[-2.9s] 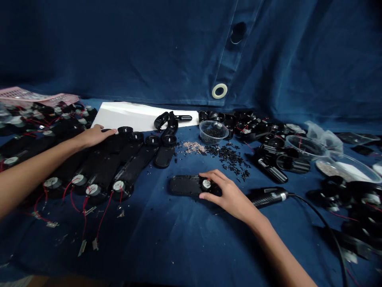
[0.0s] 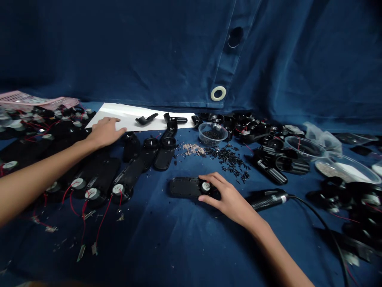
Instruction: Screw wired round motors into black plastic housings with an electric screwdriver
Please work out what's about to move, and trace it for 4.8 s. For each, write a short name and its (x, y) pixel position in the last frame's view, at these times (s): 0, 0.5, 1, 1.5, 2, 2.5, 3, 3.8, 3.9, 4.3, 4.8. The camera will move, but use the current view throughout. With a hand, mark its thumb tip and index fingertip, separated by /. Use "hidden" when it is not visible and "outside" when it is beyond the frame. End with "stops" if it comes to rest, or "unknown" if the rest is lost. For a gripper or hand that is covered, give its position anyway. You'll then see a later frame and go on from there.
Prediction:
black housing with wired motor: (192, 188) (192, 189) (192, 189) (192, 188) (192, 189) (192, 189) (198, 188) (201, 189) (201, 189) (197, 184) (196, 187)
empty black plastic housing: (165, 155) (165, 155) (165, 155) (166, 156) (151, 147) (146, 144) stops
empty black plastic housing: (146, 153) (146, 153) (140, 147) (131, 142) stops
empty black plastic housing: (131, 147) (120, 141) (118, 139) stops
left hand: (126, 130)/(120, 121) (126, 136)/(127, 121) (149, 142)/(148, 131) (179, 147)/(175, 130) (157, 141)/(158, 130) (154, 138)/(153, 127) (201, 190)/(205, 180) (208, 203)/(210, 192) (206, 200)/(210, 194) (200, 197)/(208, 192) (200, 199)/(202, 182)
right hand: (202, 197)/(198, 178) (202, 198)/(198, 178) (202, 198)/(199, 178) (202, 198)/(199, 178) (203, 199)/(199, 178) (203, 199)/(199, 178) (210, 193)/(204, 178) (223, 186)/(221, 183) (223, 187)/(219, 185) (221, 189)/(216, 186) (217, 190)/(214, 179)

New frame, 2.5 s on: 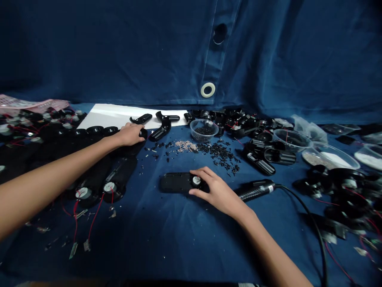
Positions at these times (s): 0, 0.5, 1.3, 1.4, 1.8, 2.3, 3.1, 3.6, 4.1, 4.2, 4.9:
black housing with wired motor: (182, 183) (188, 182) stops
left hand: (146, 137)/(145, 126) (191, 183)/(194, 174) (198, 196)/(200, 185) (196, 193)/(200, 187) (190, 191)/(199, 186) (190, 192)/(192, 176) (183, 191)/(187, 178) (186, 192)/(190, 183) (181, 192)/(188, 183) stops
right hand: (192, 192)/(189, 173) (198, 185)/(194, 173) (212, 179)/(209, 176) (211, 180)/(208, 178) (209, 182)/(205, 179) (205, 182)/(202, 173) (198, 182)/(192, 177) stops

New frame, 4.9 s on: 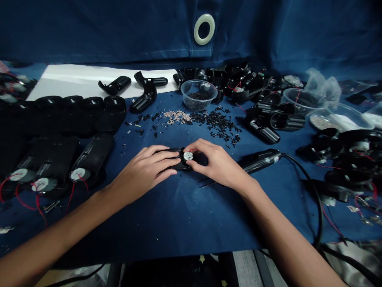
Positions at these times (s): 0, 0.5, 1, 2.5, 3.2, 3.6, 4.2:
black housing with wired motor: (180, 159) (179, 159) (179, 160) (188, 163) (193, 160) (193, 159) (190, 161)
black electric screwdriver: (254, 163) (254, 163) (254, 163) (254, 163) (248, 166) (276, 163) (376, 106)
left hand: (174, 173)/(181, 162) (172, 174)/(181, 162) (170, 172)/(179, 162) (187, 165)/(197, 161) (188, 158)/(169, 153) (184, 173)/(185, 149) (190, 121)/(187, 115)
right hand: (192, 161)/(186, 155) (191, 162)/(186, 156) (191, 163)/(186, 157) (181, 175)/(183, 153) (239, 154)/(278, 151) (277, 151)/(288, 149) outside/(359, 97)

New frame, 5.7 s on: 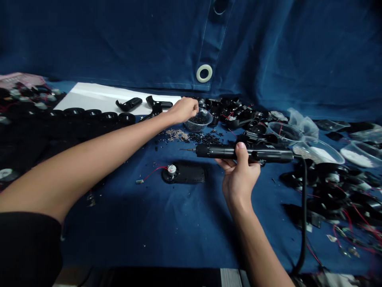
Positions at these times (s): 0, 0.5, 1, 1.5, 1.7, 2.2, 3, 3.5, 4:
black electric screwdriver: (245, 153) (239, 157) (230, 156) (227, 157) (227, 157) (216, 160) (212, 160) (214, 161) (232, 159)
right hand: (242, 145)/(241, 147) (239, 147)/(235, 149) (231, 147)/(227, 150) (227, 147)/(222, 151) (226, 148)/(222, 153) (226, 148)/(218, 155) (221, 150)/(214, 157) (223, 150)/(217, 157) (232, 149)/(234, 154)

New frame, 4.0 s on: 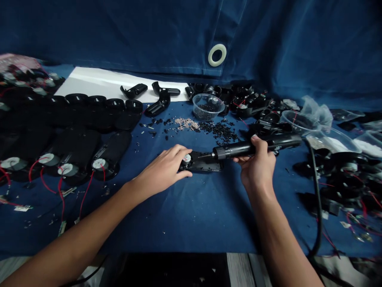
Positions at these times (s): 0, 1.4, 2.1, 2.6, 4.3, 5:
black electric screwdriver: (255, 147) (223, 89) (226, 91) (223, 91) (377, 93) (254, 152)
left hand: (192, 174)/(194, 152) (193, 173)/(194, 154) (194, 174)/(195, 155) (194, 173)/(196, 152) (191, 182)/(188, 161) unknown
right hand: (255, 137)/(254, 143) (189, 117)/(201, 105) (192, 110)/(205, 105) (191, 112)/(193, 105) (248, 135)/(234, 130) (228, 161)/(227, 166)

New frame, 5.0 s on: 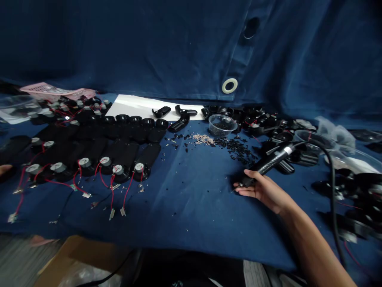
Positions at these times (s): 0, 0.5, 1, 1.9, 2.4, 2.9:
black electric screwdriver: (267, 166) (257, 170) (257, 174) (259, 171) (261, 180) (271, 187)
black housing with wired motor: hidden hidden hidden (355, 229) (347, 200) (331, 149)
right hand: (243, 172)/(242, 178) (243, 171)/(248, 189) (244, 175)/(251, 194) (333, 221)/(344, 220) unknown

